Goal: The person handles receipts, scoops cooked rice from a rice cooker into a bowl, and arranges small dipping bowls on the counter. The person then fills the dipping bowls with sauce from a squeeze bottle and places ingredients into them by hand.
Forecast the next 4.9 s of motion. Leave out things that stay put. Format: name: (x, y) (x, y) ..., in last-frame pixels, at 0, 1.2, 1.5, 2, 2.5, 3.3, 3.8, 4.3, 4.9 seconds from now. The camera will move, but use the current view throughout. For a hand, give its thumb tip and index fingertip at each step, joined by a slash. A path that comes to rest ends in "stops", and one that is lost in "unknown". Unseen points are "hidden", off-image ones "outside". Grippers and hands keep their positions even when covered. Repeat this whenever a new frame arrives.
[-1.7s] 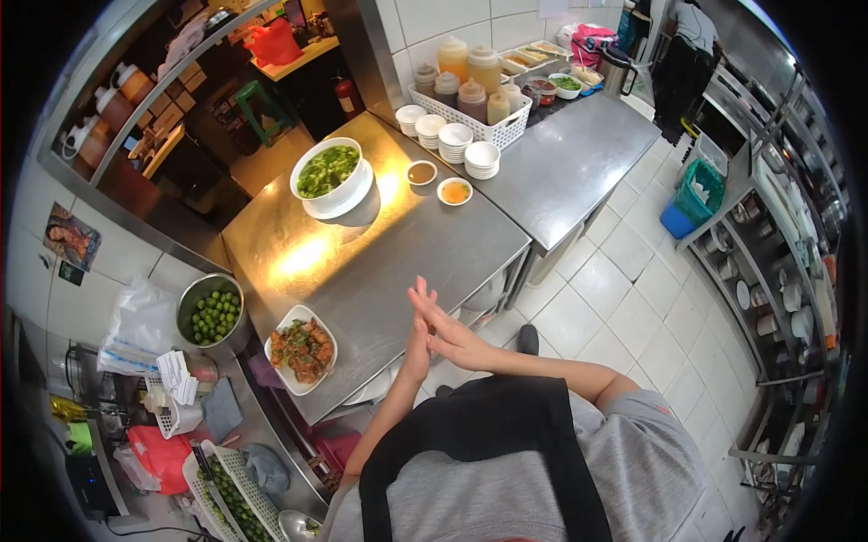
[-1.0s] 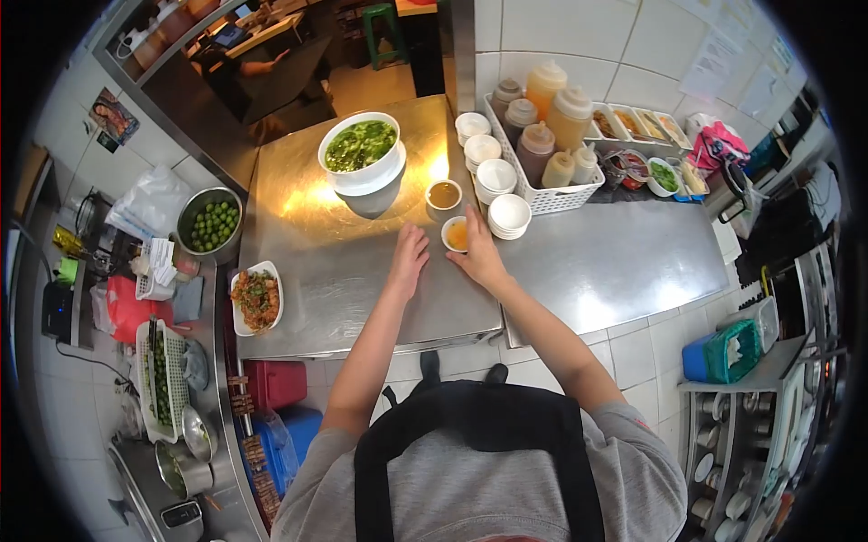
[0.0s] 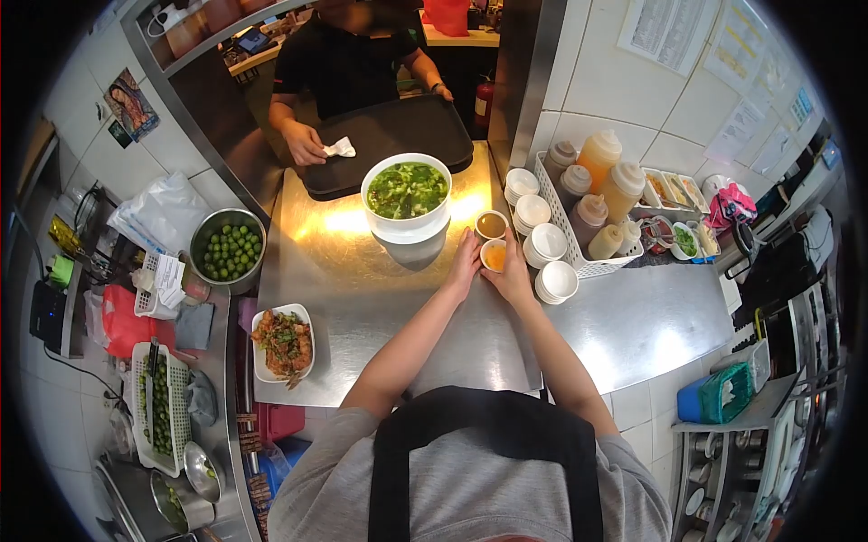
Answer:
small white dipping bowl: hidden hidden hidden (559, 282) (558, 292) (482, 345) (507, 351) (510, 353) (520, 373)
small white dipping bowl: hidden hidden hidden hidden hidden hidden (528, 296) (510, 313) (518, 332)
small white dipping bowl: hidden hidden hidden hidden hidden hidden hidden (551, 279) (505, 289)
left hand: (468, 227)/(467, 224) (443, 332)/(423, 299) (421, 372)/(405, 347) (452, 380)/(447, 357) (454, 373)/(452, 352) (493, 361)/(477, 322) (509, 374)/(498, 320) (517, 371)/(513, 319) (525, 390)/(525, 343)
right hand: (484, 269)/(512, 224) (507, 349)/(494, 318) (550, 306)/(550, 283) (556, 301)/(554, 286) (558, 290)/(562, 284) (533, 340)/(534, 312) (540, 314)/(540, 308) (561, 297)/(561, 287) (523, 307)/(520, 296)

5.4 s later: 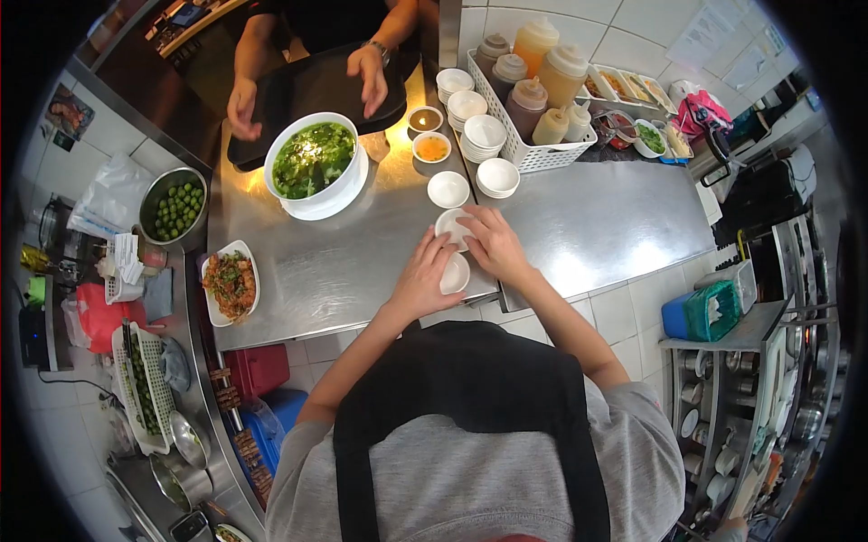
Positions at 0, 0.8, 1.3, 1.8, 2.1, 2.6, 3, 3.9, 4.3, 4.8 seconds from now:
small white dipping bowl: (453, 274) (440, 268) (488, 252) (485, 240) (499, 212) (501, 225) (497, 219) stops
small white dipping bowl: (454, 228) (438, 221) (438, 221) (442, 221) (462, 216) (465, 219) (461, 220) stops
short stack of white dipping bowls: (498, 178) (556, 193) (573, 186) stops
left hand: (459, 289)/(457, 242) (453, 284)/(443, 246) (495, 272)/(496, 236) (445, 223)/(450, 191) (469, 210)/(458, 182) (473, 224)/(460, 190) (468, 223)/(459, 188) (377, 293)/(361, 271) outside/(268, 541) outside
right hand: (472, 234)/(464, 218) (556, 211)/(562, 205) (515, 199)/(520, 196) (498, 257)/(497, 250) (503, 231)/(504, 221) (490, 208)/(485, 190) (489, 193)/(489, 185) (449, 221)/(443, 204) (341, 329)/(326, 321) (250, 451)/(237, 447)

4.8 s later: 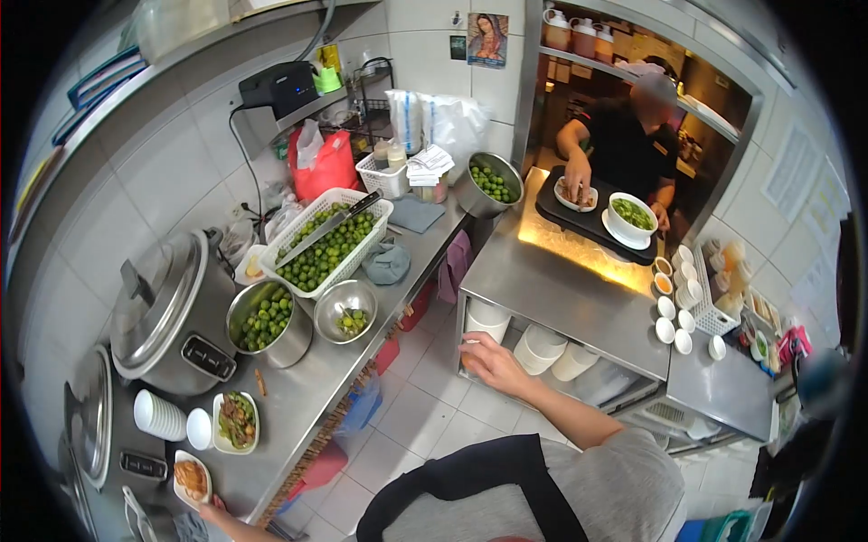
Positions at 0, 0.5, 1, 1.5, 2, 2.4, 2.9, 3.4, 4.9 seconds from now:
white dish of sliced fried pork: (191, 478) (197, 492) (447, 336) (579, 287) (584, 258) (584, 258) (584, 258) (584, 258) hidden
white dish of green pepper and meat stir-fry: (236, 421) (236, 421) (236, 421) (236, 421) (236, 421) (236, 421) (239, 425) (257, 417) (329, 389)
left hand: (193, 491)/(199, 489) (202, 525)/(200, 520) (397, 373)/(392, 356) (537, 300)/(540, 290) (543, 317)/(541, 313) (313, 417)/(314, 411) (249, 450)/(248, 441) (266, 450)/(266, 439) (340, 425)/(327, 412)
right hand: (475, 358)/(467, 345) (487, 341)/(479, 328) (560, 304)/(556, 291) (604, 316)/(603, 306) (584, 324)/(581, 317) (485, 346)/(477, 342) (333, 422)/(321, 417) (305, 407)/(301, 404) (495, 318)/(492, 315)

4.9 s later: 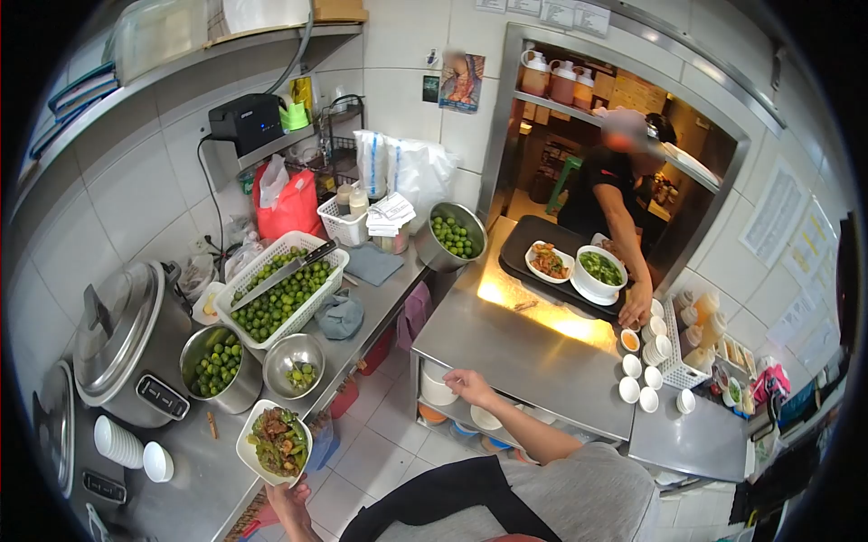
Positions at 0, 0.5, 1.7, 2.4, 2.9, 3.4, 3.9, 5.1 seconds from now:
white dish of green pepper and meat stir-fry: (275, 442) (243, 508) hidden outside outside outside outside (183, 535)
metal tongs: hidden hidden hidden hidden (115, 512) (150, 529) (134, 531) hidden
left hand: (284, 479)/(273, 463) outside/(250, 533) unknown
right hand: (446, 380)/(444, 377) (332, 433)/(325, 432) unknown

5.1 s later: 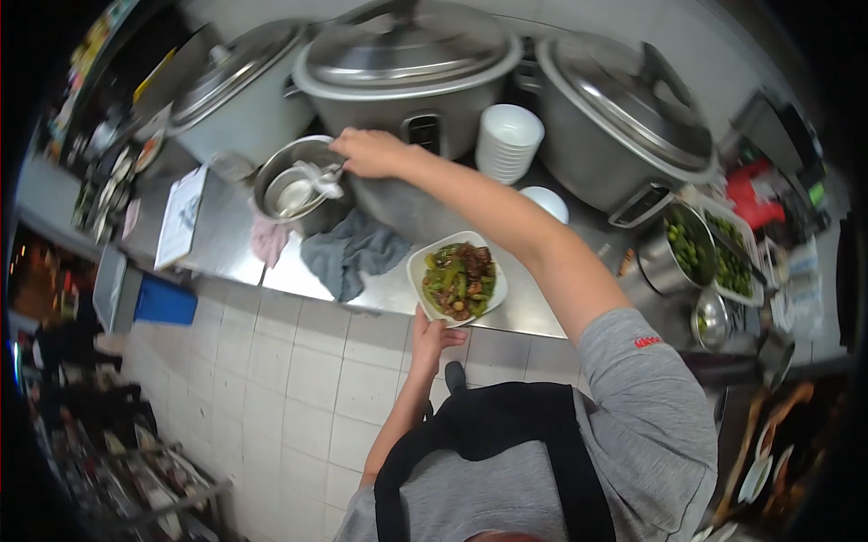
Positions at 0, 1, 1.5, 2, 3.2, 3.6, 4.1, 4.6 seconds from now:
white dish of green pepper and meat stir-fry: (457, 279) (493, 246) stops
printed paper receipts: hidden hidden hidden (819, 144) (797, 414) (786, 409) (812, 309) (787, 312)
left hand: (441, 319)/(433, 295) (807, 246)/(804, 227) (814, 132)/(808, 121) (813, 130)/(807, 117) (802, 402)/(808, 391) (785, 397)/(785, 399) (811, 294)/(813, 287) (785, 305)/(789, 288)
right hand: (349, 164)/(343, 151) (719, 456)/(728, 444) (743, 475)/(751, 467) (774, 421)/(780, 412) (790, 421)/(799, 415) (783, 413)/(786, 412) (754, 436)/(757, 432) (738, 461)/(740, 457)

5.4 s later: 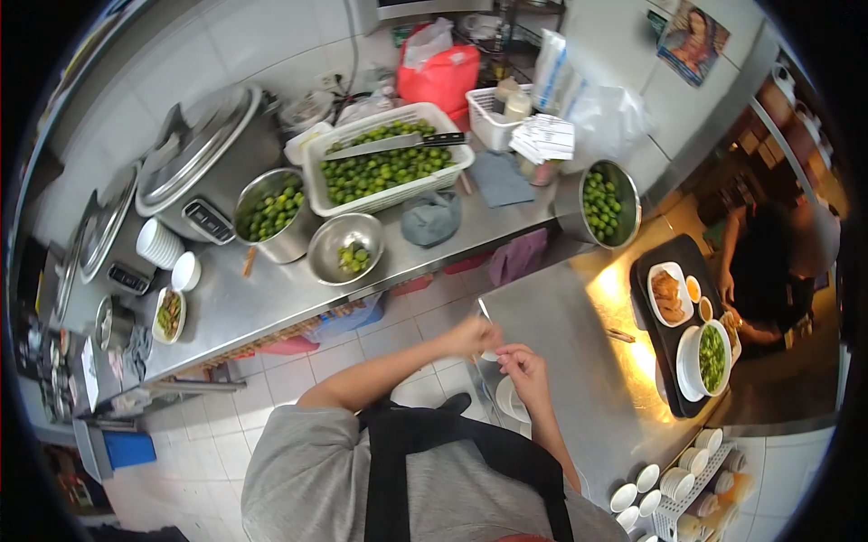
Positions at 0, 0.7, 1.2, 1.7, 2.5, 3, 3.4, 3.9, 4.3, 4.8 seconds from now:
white rice bowl: (186, 271) (186, 271) (146, 286) (135, 354) (121, 391) (109, 377) (112, 364) (117, 346) (115, 248) (135, 187)
steel rice cooker lid with black handle: (197, 142) (197, 142) (197, 142) (188, 149) (112, 198) stops
white plastic rice paddle: hidden hidden hidden hidden hidden (97, 340) (82, 336) (62, 288) (185, 134) (230, 104)
left hand: (500, 338)/(489, 340) (180, 405)/(192, 388) (135, 368)/(148, 353) (114, 363)/(127, 338) (105, 405)/(112, 386) (95, 392)/(104, 374) unknown
right hand: (503, 353)/(501, 360) (181, 293)/(179, 286) (150, 297)/(150, 293) (153, 131)/(166, 129) (92, 168)/(98, 176) (91, 320)/(90, 319) (79, 320)/(78, 321) (75, 269)/(74, 266) (196, 115)/(192, 111) (235, 105)/(236, 106)

